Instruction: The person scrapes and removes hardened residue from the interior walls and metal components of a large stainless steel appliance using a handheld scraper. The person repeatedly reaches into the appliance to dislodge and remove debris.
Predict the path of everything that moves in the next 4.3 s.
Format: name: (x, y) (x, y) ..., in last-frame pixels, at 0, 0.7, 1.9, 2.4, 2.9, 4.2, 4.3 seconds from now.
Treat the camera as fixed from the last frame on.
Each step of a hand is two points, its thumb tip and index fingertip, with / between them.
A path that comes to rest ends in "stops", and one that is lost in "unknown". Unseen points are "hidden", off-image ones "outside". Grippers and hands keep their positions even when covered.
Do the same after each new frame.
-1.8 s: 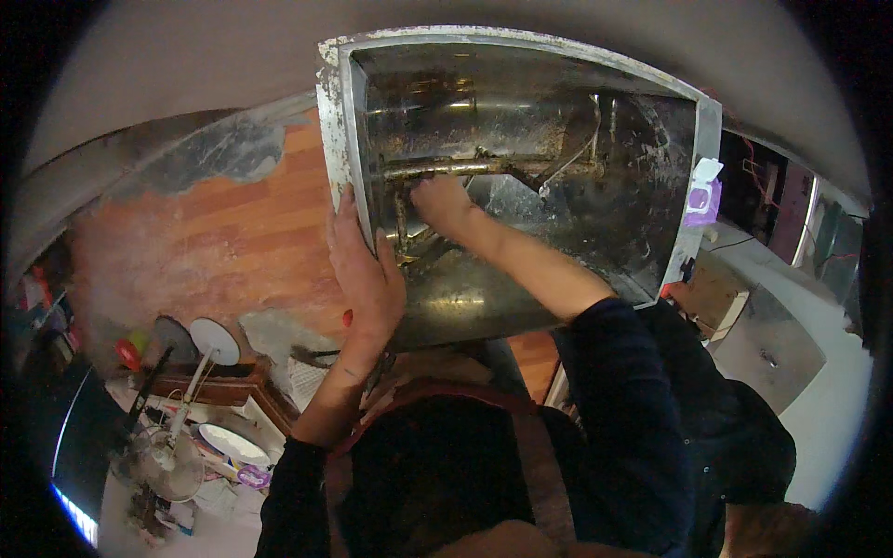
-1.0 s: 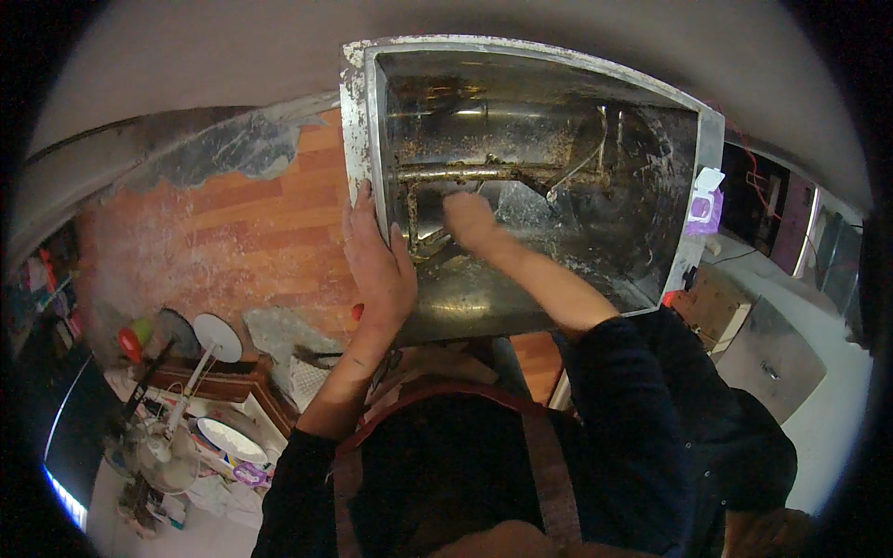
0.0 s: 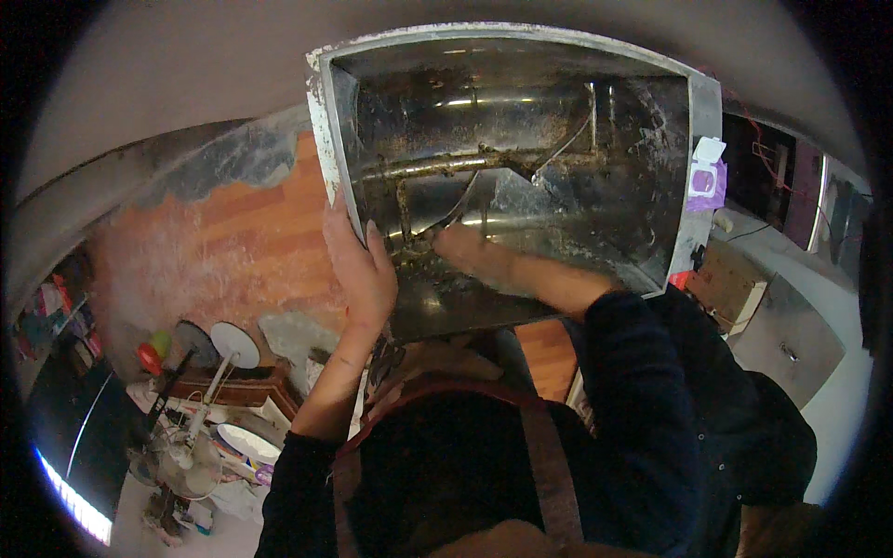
small metal scraper: (434, 234) (424, 212) (428, 241) (424, 226) (412, 232) (411, 177) (410, 176)
right hand: (441, 243)/(439, 239) (434, 219)/(428, 210) (438, 249)/(435, 241) (438, 231)/(440, 223) (415, 229)/(417, 222) (430, 190)/(427, 187) (429, 191)/(426, 188)

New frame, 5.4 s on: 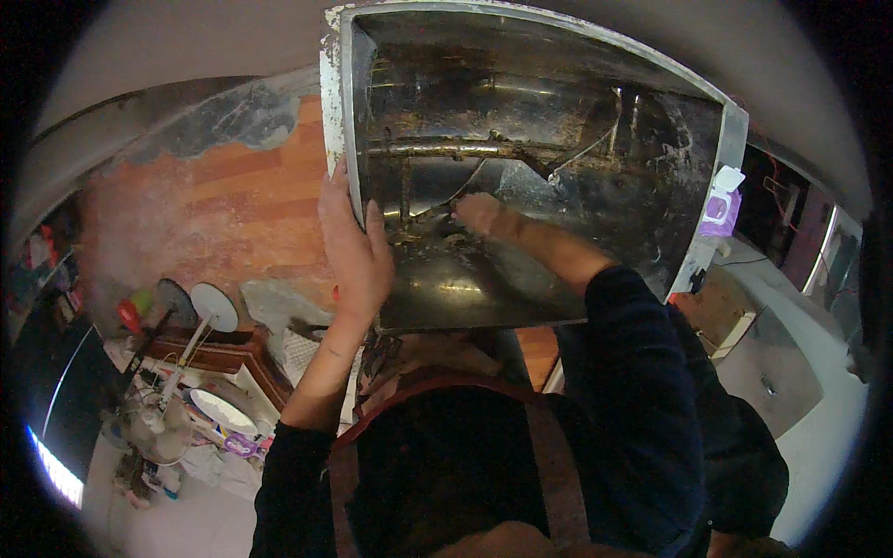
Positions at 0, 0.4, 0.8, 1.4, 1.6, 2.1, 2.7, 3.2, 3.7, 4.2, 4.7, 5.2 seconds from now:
small metal scraper: (453, 209) (439, 218) (438, 223) (456, 218) (453, 219) (447, 220) (445, 231) (435, 215) (428, 223) (422, 206) (421, 222) (423, 176)
right hand: (466, 221)/(466, 216) (450, 234)/(444, 223) (462, 225)/(455, 215) (472, 223)/(477, 219) (470, 224)/(476, 222) (472, 228)/(469, 218) (462, 228)/(460, 222) (456, 230)/(458, 226) (455, 230)/(452, 224) (438, 221)/(438, 218) (417, 218)/(419, 233) (417, 192)/(426, 194)

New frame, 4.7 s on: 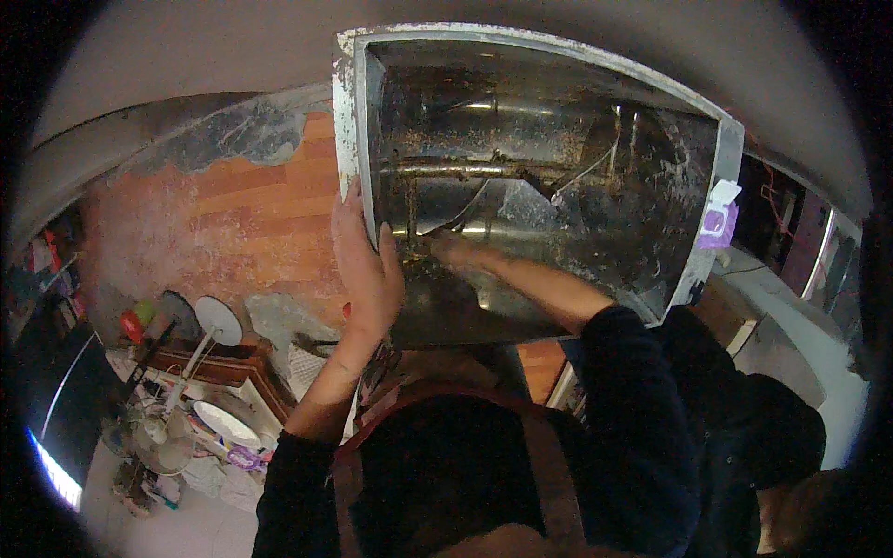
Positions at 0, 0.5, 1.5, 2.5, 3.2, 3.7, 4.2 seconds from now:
small metal scraper: (424, 241) (426, 196) (450, 197) (436, 188) (528, 184) (481, 190) (548, 188)
right hand: (421, 238)/(423, 251) (420, 212)/(429, 213) (454, 204)/(457, 205) (443, 205)/(444, 206) (529, 207)/(531, 202) (491, 196)/(493, 194) (529, 208)/(531, 209)

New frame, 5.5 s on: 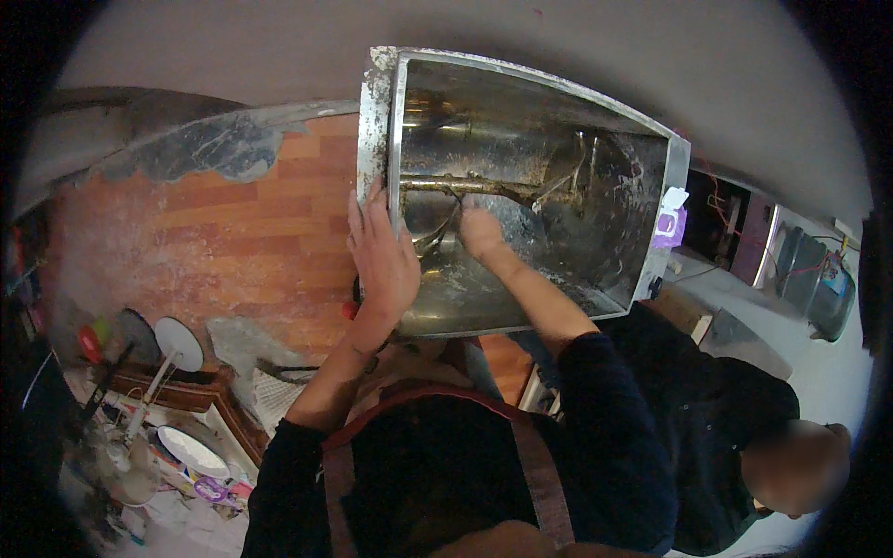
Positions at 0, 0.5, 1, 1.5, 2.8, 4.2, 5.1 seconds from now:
small metal scraper: (465, 204) (452, 205) (446, 165) (416, 181) (403, 239) (416, 247) (401, 250)
right hand: (467, 223)/(469, 205) (447, 225)/(449, 221) (442, 176)/(446, 172) (410, 190)/(412, 192) (408, 255)/(408, 247) (418, 240)/(420, 234) (407, 259)/(406, 249)

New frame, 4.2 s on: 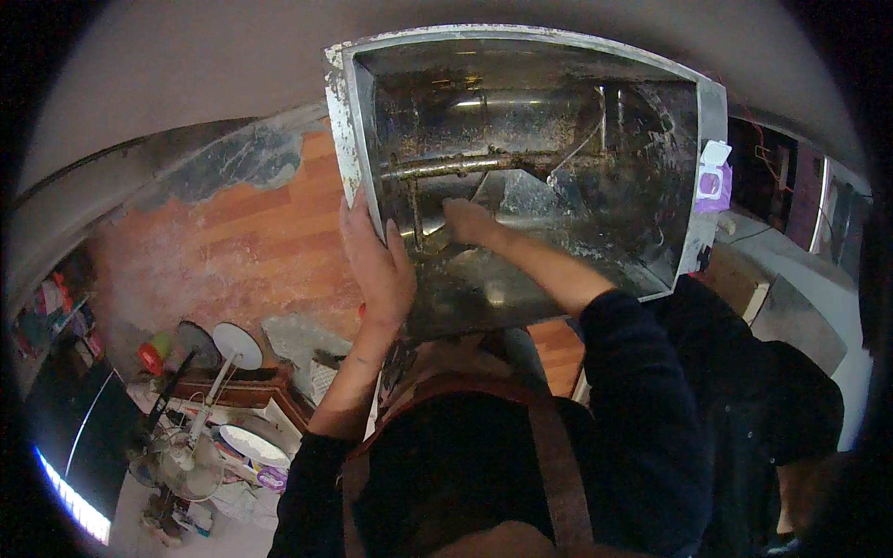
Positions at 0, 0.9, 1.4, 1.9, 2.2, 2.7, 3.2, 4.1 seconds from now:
small metal scraper: (441, 232) (425, 238) (425, 210) (430, 233) (426, 221) (427, 230) (426, 238) (414, 202)
left hand: (386, 228)/(362, 191) (385, 229)/(359, 193) (382, 229)/(357, 198) (384, 234)/(360, 197) (382, 236)/(356, 201) (381, 235)/(353, 204) (378, 238)/(350, 208) (387, 234)/(365, 191)
right hand: (443, 224)/(444, 218) (431, 247)/(430, 236) (426, 227)/(427, 221) (434, 237)/(439, 238) (436, 231)/(425, 224) (434, 227)/(417, 213) (436, 235)/(417, 228) (433, 219)/(425, 211)

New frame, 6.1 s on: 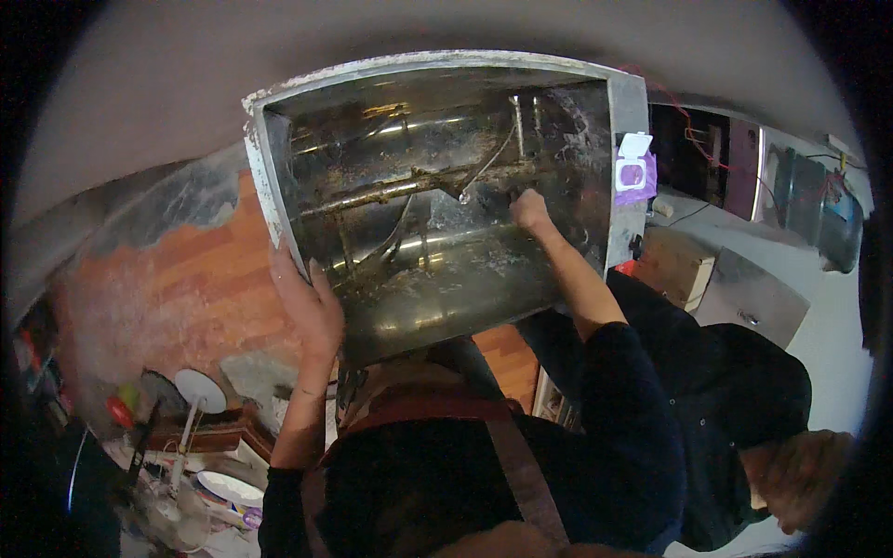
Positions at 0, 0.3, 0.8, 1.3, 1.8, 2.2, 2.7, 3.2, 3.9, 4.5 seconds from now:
small metal scraper: (515, 199) (528, 192) (518, 190) (499, 194) (514, 189) (499, 198) (528, 172) (485, 176) (487, 189) (506, 200)
right hand: (507, 206)/(515, 206) (520, 203)/(524, 199) (511, 199)/(515, 197) (499, 208)/(503, 209) (496, 194)/(501, 203) (487, 209)/(492, 210) (518, 186)/(526, 179) (493, 184)/(495, 185) (489, 199)/(495, 200) (495, 191)/(491, 200)

